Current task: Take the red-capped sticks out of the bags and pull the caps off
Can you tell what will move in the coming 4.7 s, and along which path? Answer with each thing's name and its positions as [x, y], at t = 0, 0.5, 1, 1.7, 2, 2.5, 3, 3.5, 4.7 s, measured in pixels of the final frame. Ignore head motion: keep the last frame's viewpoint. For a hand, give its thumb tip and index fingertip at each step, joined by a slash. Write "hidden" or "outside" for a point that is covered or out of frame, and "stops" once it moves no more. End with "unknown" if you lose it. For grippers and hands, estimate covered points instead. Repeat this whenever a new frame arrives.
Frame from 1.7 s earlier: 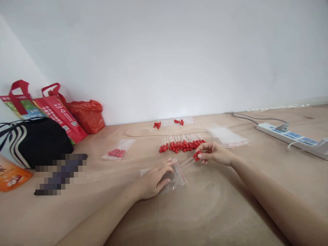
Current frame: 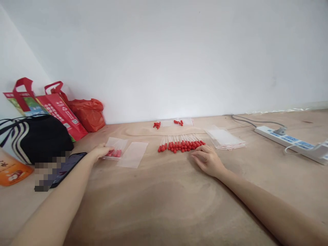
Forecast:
clear zip bag: [115, 149] [139, 162] [166, 174] [166, 171] [165, 177] stops
bunch of red-capped sticks: [115, 153] [146, 164] [170, 177] [169, 174] [169, 176] stops
left hand: [116, 147]/[110, 150] [144, 163]/[146, 159] [171, 187]/[173, 171] [178, 181]/[178, 157] [174, 165]/[181, 169] [176, 165]/[178, 168] [176, 166]/[178, 169] [175, 166]/[178, 169] [177, 169]/[175, 172]
right hand: [195, 158]/[192, 158] [188, 165]/[185, 167] [187, 168]/[185, 169] [184, 173]/[181, 174] [183, 173]/[180, 175] [184, 173]/[182, 176] [183, 174]/[181, 175] [182, 175]/[180, 175] [183, 172]/[185, 176]

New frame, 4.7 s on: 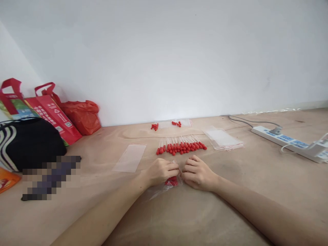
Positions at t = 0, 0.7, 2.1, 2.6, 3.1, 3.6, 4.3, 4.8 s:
small bunch of red-capped sticks: hidden hidden [171, 170] [171, 171] [171, 172] [171, 173] [178, 172] [185, 166]
right hand: [183, 175]/[185, 180] [183, 175]/[186, 182] [180, 186]/[178, 164] [178, 185]/[177, 177] [177, 189]/[179, 175] [178, 186]/[173, 173] [182, 178]/[185, 172] [192, 164]/[194, 161]

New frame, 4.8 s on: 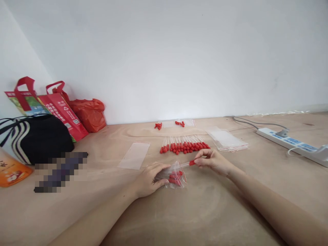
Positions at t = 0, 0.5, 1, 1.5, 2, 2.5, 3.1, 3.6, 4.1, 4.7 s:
clear zip bag: [171, 176] [170, 176] [170, 176] [170, 175] [170, 177] [171, 175] [171, 177] [162, 179] [128, 163] [124, 157]
small bunch of red-capped sticks: [189, 164] [180, 138] [169, 144] hidden hidden hidden hidden hidden hidden hidden
bunch of red-capped sticks: [174, 178] [173, 177] [173, 177] [173, 177] [172, 177] [180, 169] [189, 167] [192, 161] [192, 138] [178, 145]
left hand: [168, 181]/[170, 168] [167, 181]/[170, 169] [167, 182]/[170, 170] [167, 182]/[170, 169] [168, 177]/[171, 168] [167, 181]/[170, 164] [165, 186]/[170, 167] [160, 177]/[156, 171] [130, 154]/[125, 153] [142, 158]/[143, 151]
right hand: [196, 162]/[198, 160] [180, 138]/[182, 138] [167, 147]/[168, 143] [182, 155]/[182, 156] [177, 190]/[171, 176] [186, 174]/[178, 171] [194, 172]/[188, 166] [197, 158]/[195, 156] [191, 139]/[190, 137] [176, 147]/[177, 145]

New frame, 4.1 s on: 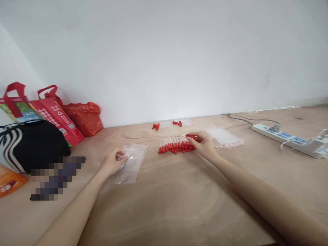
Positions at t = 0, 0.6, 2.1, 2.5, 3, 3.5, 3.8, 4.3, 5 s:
clear zip bag: [127, 166] [122, 160] [119, 166] stops
bunch of red-capped sticks: [190, 137] [177, 144] hidden hidden hidden hidden hidden hidden hidden
thin clear stick: hidden hidden hidden [163, 142] [174, 162] [175, 162] [174, 163] [177, 162] [172, 154]
small red cap: hidden hidden hidden [161, 146] [171, 164] [171, 162] [170, 164] [165, 163] [155, 157]
left hand: [128, 157]/[124, 156] [141, 160]/[141, 153] [171, 150]/[171, 146] [163, 145]/[164, 144] [166, 167]/[171, 165] [171, 163]/[174, 161] [168, 163]/[170, 168] [164, 162]/[166, 167] [157, 161]/[155, 160]
right hand: [188, 139]/[188, 137] [174, 147]/[175, 145] [186, 175]/[179, 165] [186, 172]/[181, 166] [180, 164]/[176, 158] [177, 163]/[175, 161] [177, 164]/[176, 164] [183, 163]/[181, 162] [178, 160]/[172, 160]

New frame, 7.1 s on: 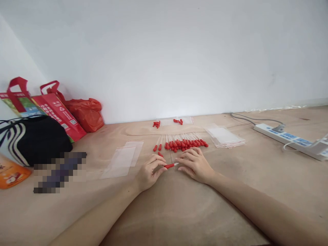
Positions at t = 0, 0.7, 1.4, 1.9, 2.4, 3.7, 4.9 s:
thin clear stick: [176, 164] [175, 168] [177, 157] [181, 160] stops
small red cap: [169, 166] [170, 168] [152, 156] [156, 154] [154, 154] [154, 154] hidden
thin clear stick: [158, 140] [158, 140] [158, 140] [158, 140] [158, 140] [156, 141] [179, 150]
small red cap: [155, 148] [155, 148] [155, 148] [155, 148] [145, 145] [149, 150] [143, 149]
left hand: [165, 167]/[167, 167] [169, 169]/[171, 171] [152, 157]/[155, 153] [155, 153]/[153, 151] [145, 148]/[145, 145] [150, 150]/[150, 151] [144, 149]/[145, 149]
right hand: [179, 169]/[175, 162] [178, 168]/[177, 169] [185, 161]/[179, 159] [183, 157]/[179, 158] [176, 168]/[175, 156] [184, 159]/[181, 154] [188, 156]/[183, 154]

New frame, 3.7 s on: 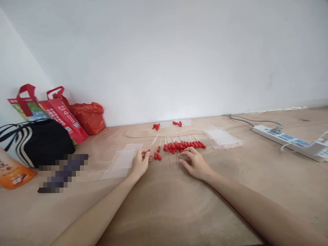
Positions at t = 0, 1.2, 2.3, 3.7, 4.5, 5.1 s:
small red cap: [159, 157] [159, 157] [159, 157] hidden [147, 154] hidden
small red cap: [155, 156] hidden [155, 158] hidden [142, 157] hidden
thin clear stick: [154, 142] [177, 152] hidden hidden hidden [181, 159]
small red cap: [148, 152] [141, 151] hidden hidden [140, 157] hidden
left hand: [150, 152]/[149, 153] [143, 151]/[145, 151] [157, 151]/[154, 153] [150, 156]/[152, 155] [147, 150]/[145, 154] [158, 147]/[154, 151]
right hand: [182, 160]/[179, 155] [186, 158]/[181, 155] [177, 165]/[179, 162] [179, 168]/[177, 163] [180, 165]/[178, 161] [184, 158]/[184, 160]

